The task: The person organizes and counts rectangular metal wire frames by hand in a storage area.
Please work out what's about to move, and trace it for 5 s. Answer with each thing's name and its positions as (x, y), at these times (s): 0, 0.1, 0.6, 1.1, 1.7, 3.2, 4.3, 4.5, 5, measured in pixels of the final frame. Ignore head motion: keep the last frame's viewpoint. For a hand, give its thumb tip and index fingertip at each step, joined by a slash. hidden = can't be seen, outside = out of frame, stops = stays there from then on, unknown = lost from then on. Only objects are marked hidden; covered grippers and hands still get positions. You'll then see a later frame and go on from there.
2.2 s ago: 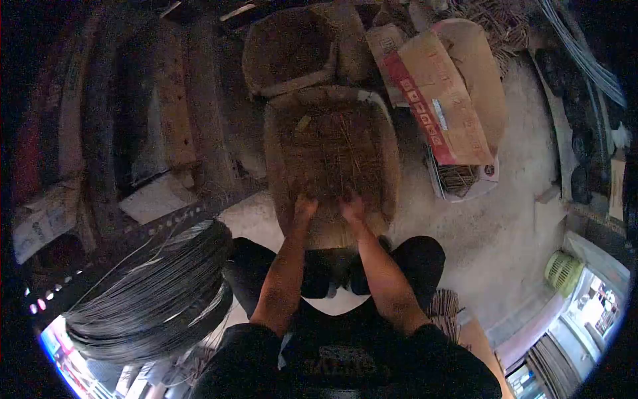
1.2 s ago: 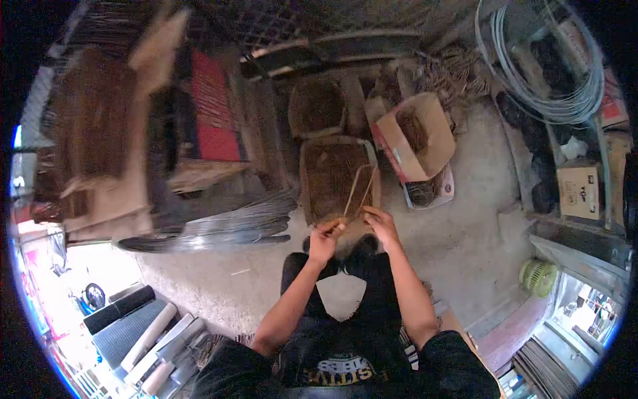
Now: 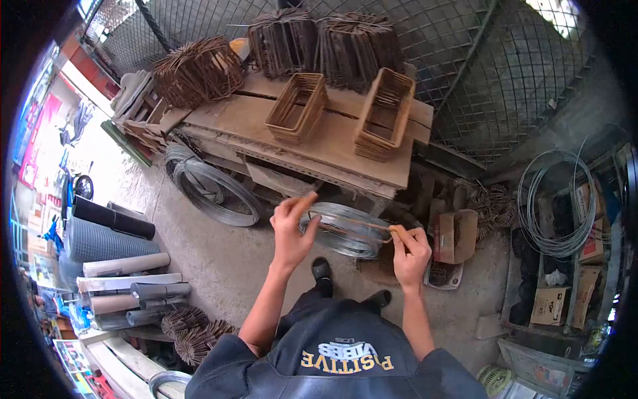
rusty rectangular wire frame: (349, 221) (326, 202) (291, 153) (288, 96) (295, 99) hidden hidden hidden hidden
rusty rectangular wire frame: hidden hidden hidden hidden hidden hidden (397, 244) (399, 245) (420, 257)
left hand: (318, 220)/(317, 200) (288, 204)/(273, 184) (273, 176)/(271, 162) (269, 100)/(272, 94) (276, 97)/(279, 92) (424, 262)/(425, 258) (397, 231)/(399, 221) (402, 229)/(401, 222) (420, 246)/(418, 244)
right hand: (396, 235)/(397, 227) (381, 220)/(382, 212) (327, 191)/(329, 184) (290, 138)/(291, 128) (289, 130)/(290, 125) (452, 276)/(452, 272) (402, 250)/(401, 254) (403, 254)/(401, 254) (421, 271)/(422, 268)

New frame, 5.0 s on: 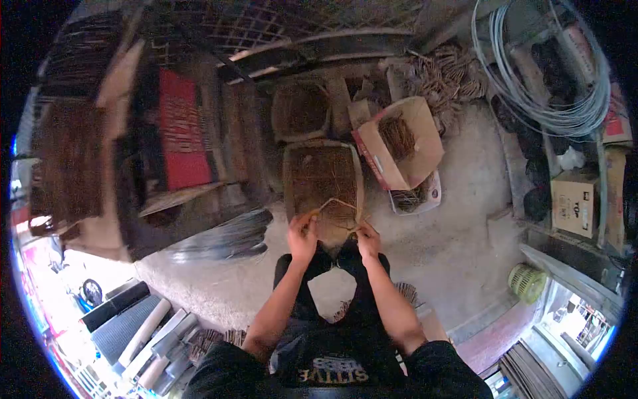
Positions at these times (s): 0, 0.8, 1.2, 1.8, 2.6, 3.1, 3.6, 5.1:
rusty rectangular wire frame: (336, 218) (152, 292) (61, 292) (48, 219) (42, 231) hidden hidden hidden
left hand: (314, 217)/(312, 212) (145, 325)/(145, 314) (83, 316)/(82, 307) (57, 252)/(62, 247) (57, 259)/(67, 263) (102, 292)/(119, 299) (262, 269)/(268, 265) (331, 165)/(328, 162)
right hand: (356, 228)/(359, 221) (208, 280)/(201, 246) (50, 280)/(42, 264) (36, 173)/(37, 169) (26, 190)/(28, 182) (62, 247)/(53, 229) (391, 240)/(389, 229) (346, 197)/(345, 197)

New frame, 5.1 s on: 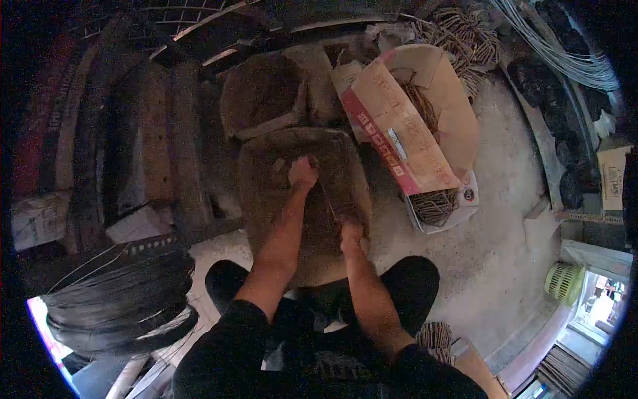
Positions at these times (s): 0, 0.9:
right hand: (343, 217)/(341, 217) outside/(496, 385)

